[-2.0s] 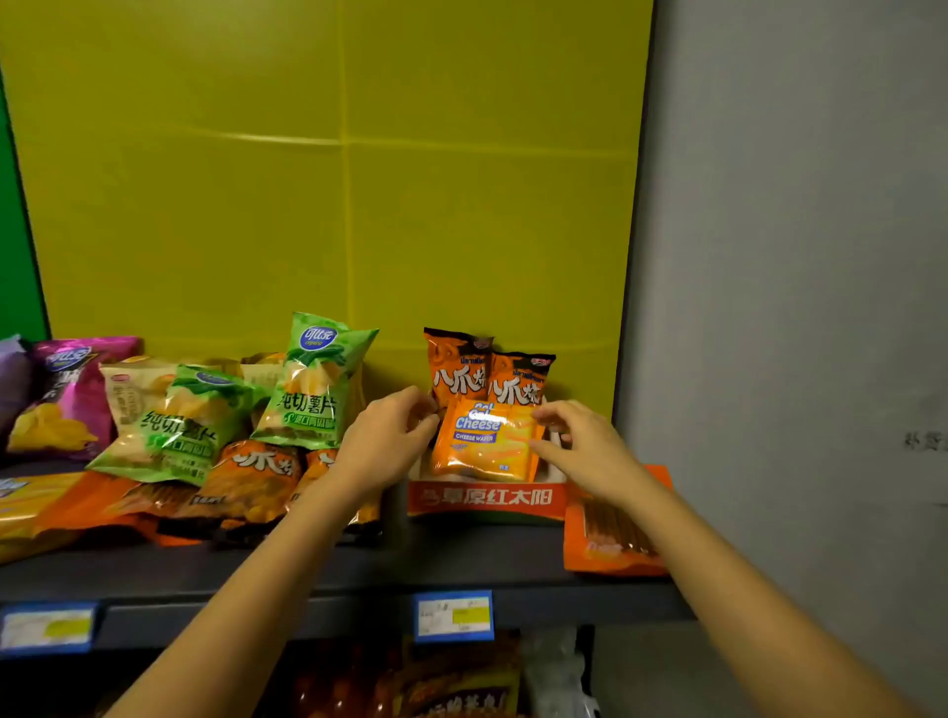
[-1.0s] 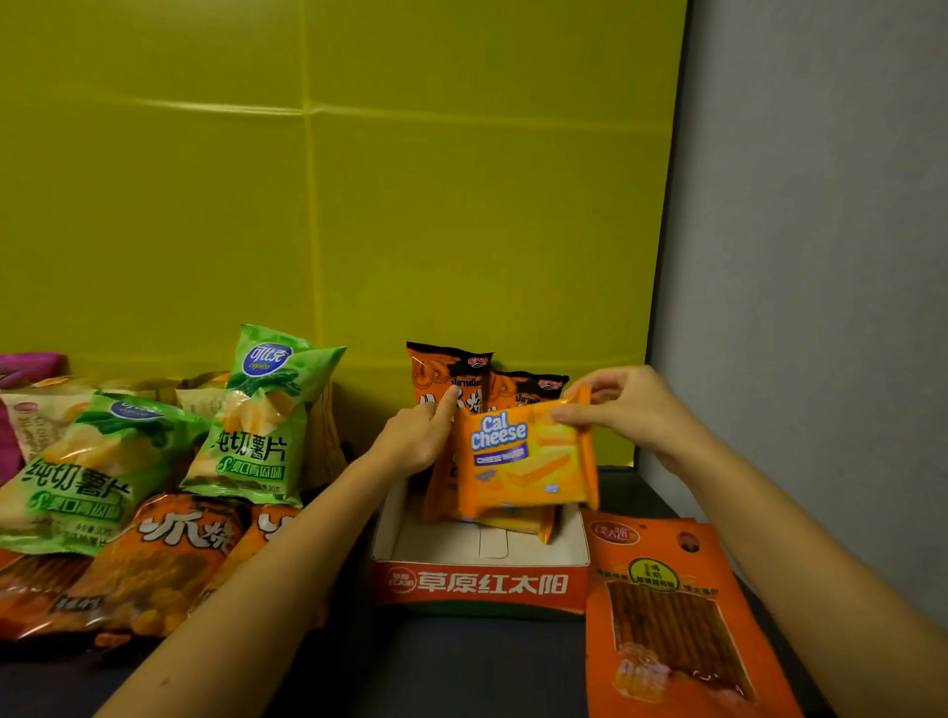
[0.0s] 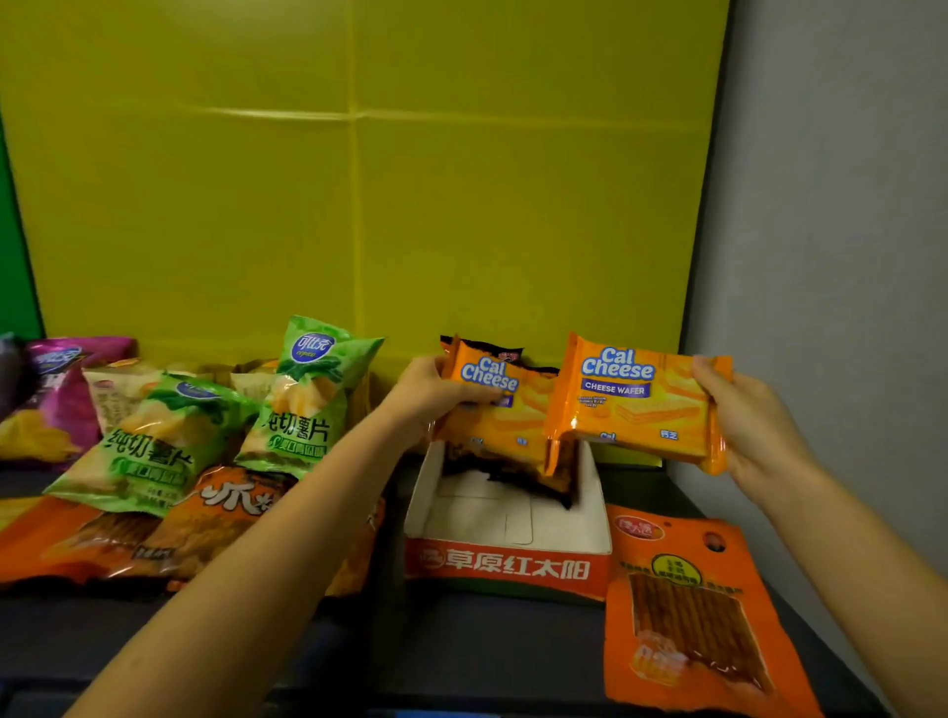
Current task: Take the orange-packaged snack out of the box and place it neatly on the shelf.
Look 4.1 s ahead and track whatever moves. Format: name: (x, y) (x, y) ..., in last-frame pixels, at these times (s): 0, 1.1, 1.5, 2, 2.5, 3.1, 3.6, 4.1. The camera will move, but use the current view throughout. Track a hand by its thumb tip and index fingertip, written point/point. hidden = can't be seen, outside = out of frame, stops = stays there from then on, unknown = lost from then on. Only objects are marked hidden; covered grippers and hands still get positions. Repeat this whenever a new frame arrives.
orange Cal Cheese wafer pack: (640, 403) outside outside outside outside outside outside outside
orange Cal Cheese wafer pack: (501, 403) outside outside outside outside outside outside outside
left hand: (501, 399)/(489, 380) outside unknown
right hand: (694, 355)/(684, 363) outside outside outside outside outside outside outside

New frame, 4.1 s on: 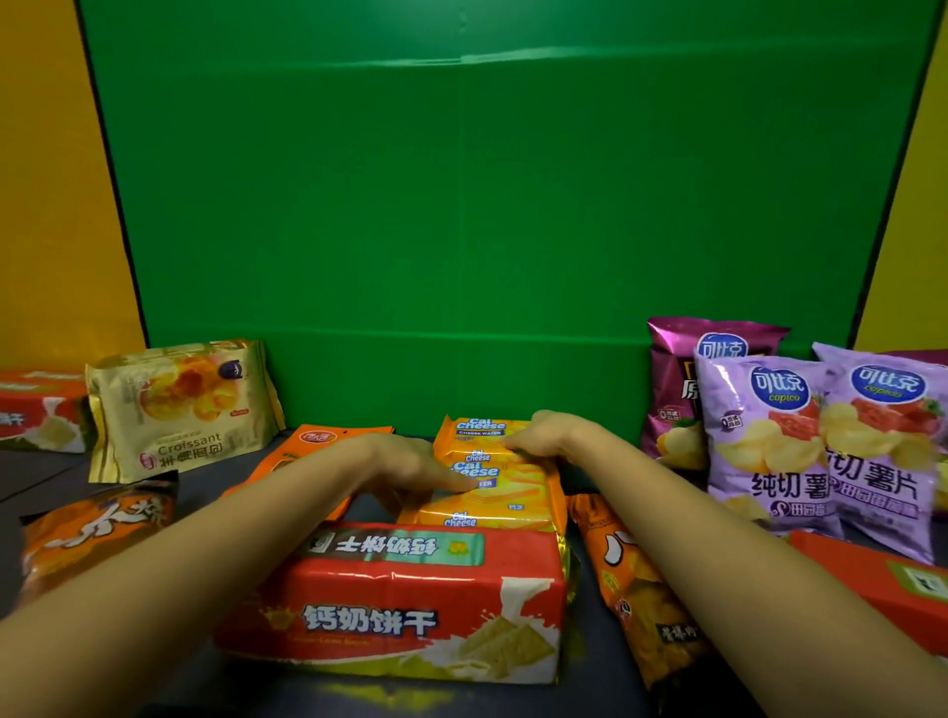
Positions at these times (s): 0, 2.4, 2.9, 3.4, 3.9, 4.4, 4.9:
red biscuit pack: (397, 601) hidden outside outside outside outside outside
red biscuit pack: (886, 589) outside (227, 554) outside outside outside outside
left hand: (478, 476)/(457, 486) outside (288, 667)/(201, 475) outside outside outside outside

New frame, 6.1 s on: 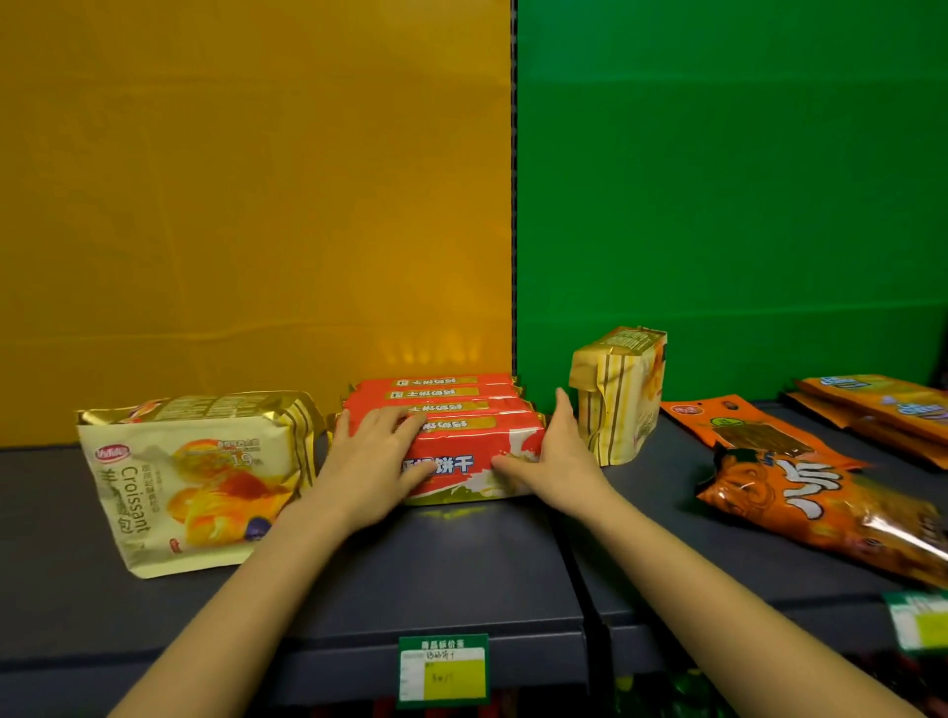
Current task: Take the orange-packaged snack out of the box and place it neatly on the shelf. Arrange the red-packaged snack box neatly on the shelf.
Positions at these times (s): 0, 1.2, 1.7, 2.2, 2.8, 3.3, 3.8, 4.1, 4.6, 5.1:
red biscuit pack: (449, 459) (541, 472) hidden hidden hidden hidden hidden hidden hidden hidden
orange and black snack bag: (829, 506) (907, 495) outside outside outside outside outside outside outside outside
left hand: (440, 456)/(427, 401) (754, 463)/(754, 472) outside outside outside outside outside outside outside outside
right hand: (485, 456)/(547, 387) (908, 529)/(922, 475) outside outside outside outside outside outside outside outside

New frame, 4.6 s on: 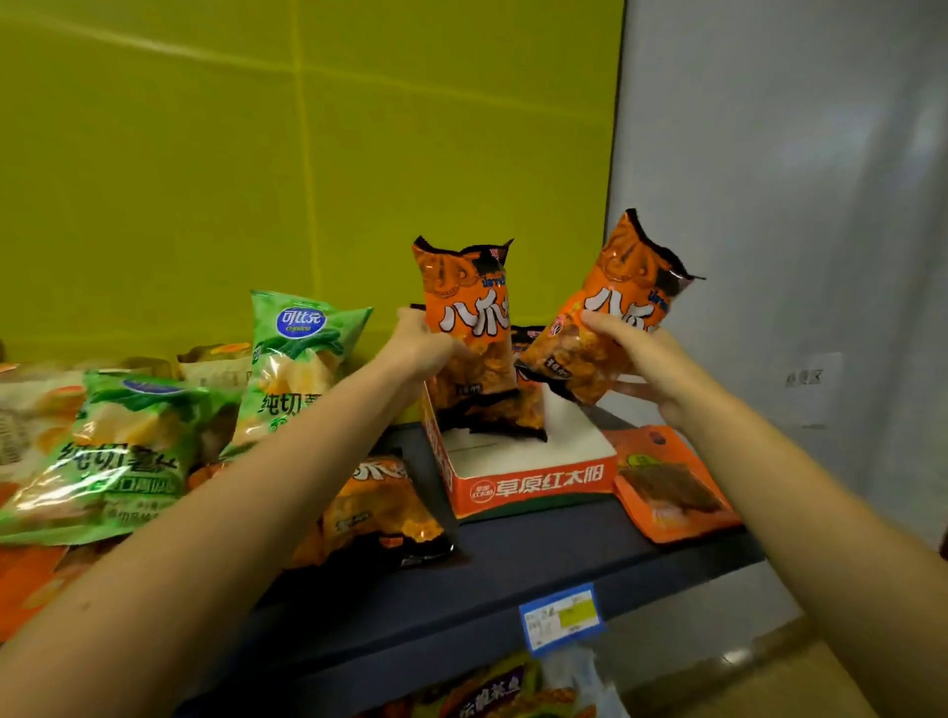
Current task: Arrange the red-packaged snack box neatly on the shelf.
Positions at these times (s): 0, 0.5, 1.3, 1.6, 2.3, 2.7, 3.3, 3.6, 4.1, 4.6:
orange and black snack bag: (610, 311) (595, 361) (586, 377) (632, 369) (632, 369) (632, 369) (632, 369) (632, 369) hidden hidden
orange and black snack bag: (470, 326) (475, 371) (463, 383) (505, 374) (505, 374) (505, 374) hidden hidden hidden hidden
orange spicy stick packet: (670, 481) (670, 481) (670, 481) (670, 481) (684, 477) (725, 471) (735, 382) (534, 412) outside hidden
orange spicy stick packet: hidden hidden hidden hidden hidden (612, 469) (523, 404) (212, 502) hidden hidden
left hand: (476, 352)/(453, 325) (484, 396)/(447, 362) (461, 399)/(427, 357) (537, 386)/(524, 378) (644, 483)/(628, 478) (681, 477)/(664, 478) (541, 426)/(526, 395) (174, 606)/(134, 537) unknown
right hand: (578, 315)/(600, 317) (526, 370)/(539, 355) (524, 368)/(544, 328) (635, 389)/(633, 382) (708, 465)/(715, 482) (740, 452)/(741, 466) (808, 360)/(727, 364) (574, 375)/(563, 379) outside unknown

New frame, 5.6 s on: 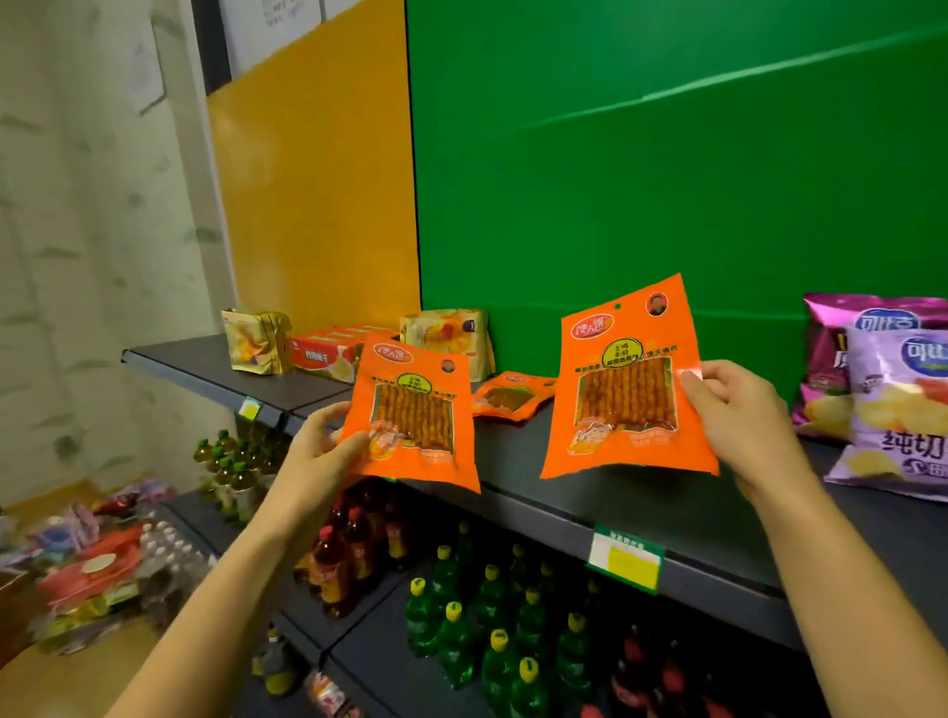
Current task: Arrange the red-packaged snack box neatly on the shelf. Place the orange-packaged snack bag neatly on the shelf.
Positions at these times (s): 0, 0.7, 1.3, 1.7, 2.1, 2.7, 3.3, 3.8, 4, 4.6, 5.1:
orange spicy stick packet: (627, 388) (562, 334) (504, 369) (495, 386) stops
orange spicy stick packet: (413, 415) (498, 384) (523, 419) (526, 436) (526, 436) hidden hidden hidden hidden hidden hidden
gold croissant bag: (447, 338) (447, 338) (447, 338) (447, 338) (443, 349) hidden hidden (300, 339) (318, 344) (561, 487) outside
gold croissant bag: (256, 340) (256, 340) (256, 340) (256, 340) (256, 340) (256, 340) (243, 326) (232, 313) (258, 296) (440, 369) (708, 425)
left hand: (369, 426)/(363, 399) (458, 379)/(459, 364) (470, 400)/(478, 389) (396, 369)/(403, 369) (293, 347)/(296, 345) unknown
right hand: (678, 369)/(668, 371) (597, 322)/(590, 327) (539, 368)/(532, 371) (487, 347)/(500, 329) (451, 345)/(446, 298) unknown

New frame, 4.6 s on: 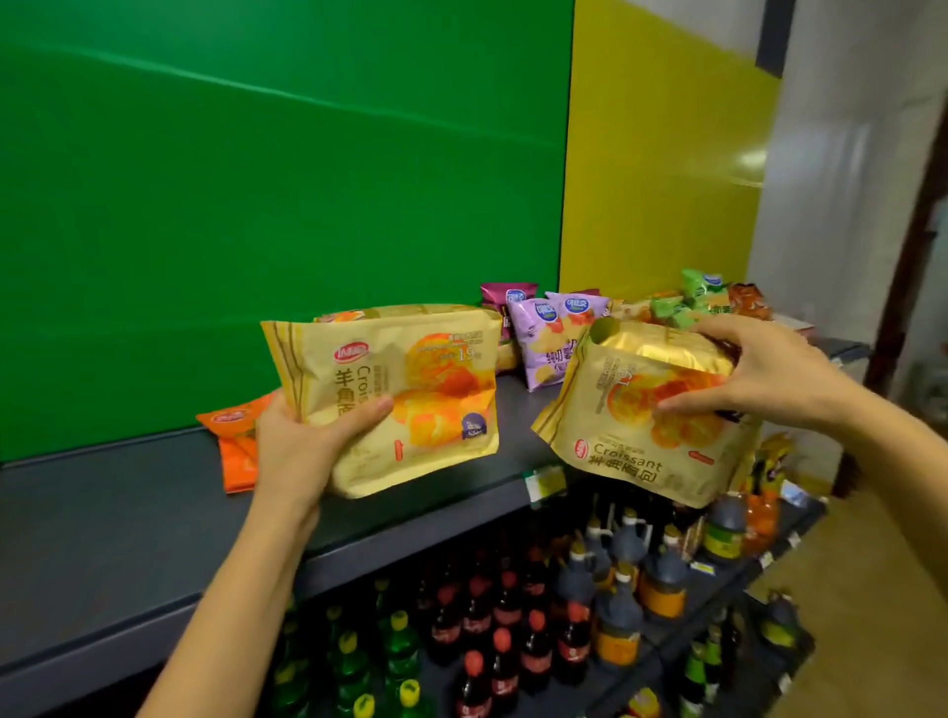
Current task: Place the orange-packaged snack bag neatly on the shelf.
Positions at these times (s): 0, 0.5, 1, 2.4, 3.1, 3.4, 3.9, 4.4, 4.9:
gold croissant bag: (652, 410) (774, 376) (816, 298) (839, 324) (795, 329) (804, 327) stops
gold croissant bag: (397, 397) (589, 360) (672, 306) (802, 290) (789, 290) (793, 301) (794, 311) (795, 317) (809, 312)
orange and black snack bag: hidden hidden hidden (792, 331) (792, 331) (792, 331) (792, 331) (770, 333) (783, 330)
left hand: (391, 410)/(358, 374) (591, 367)/(560, 346) (686, 305)/(639, 291) (814, 290)/(783, 280) (806, 290)/(769, 279) (810, 298)/(776, 290) (803, 315)/(786, 303) (808, 320)/(781, 313) (847, 317)/(775, 310)
right hand: (648, 410)/(654, 334) (787, 371)/(783, 325) (821, 289)/(828, 268) (855, 315)/(846, 299) (816, 317)/(793, 298) (829, 314)/(794, 286) (800, 323)/(784, 326) (772, 331)/(764, 326) (782, 342)/(777, 313)

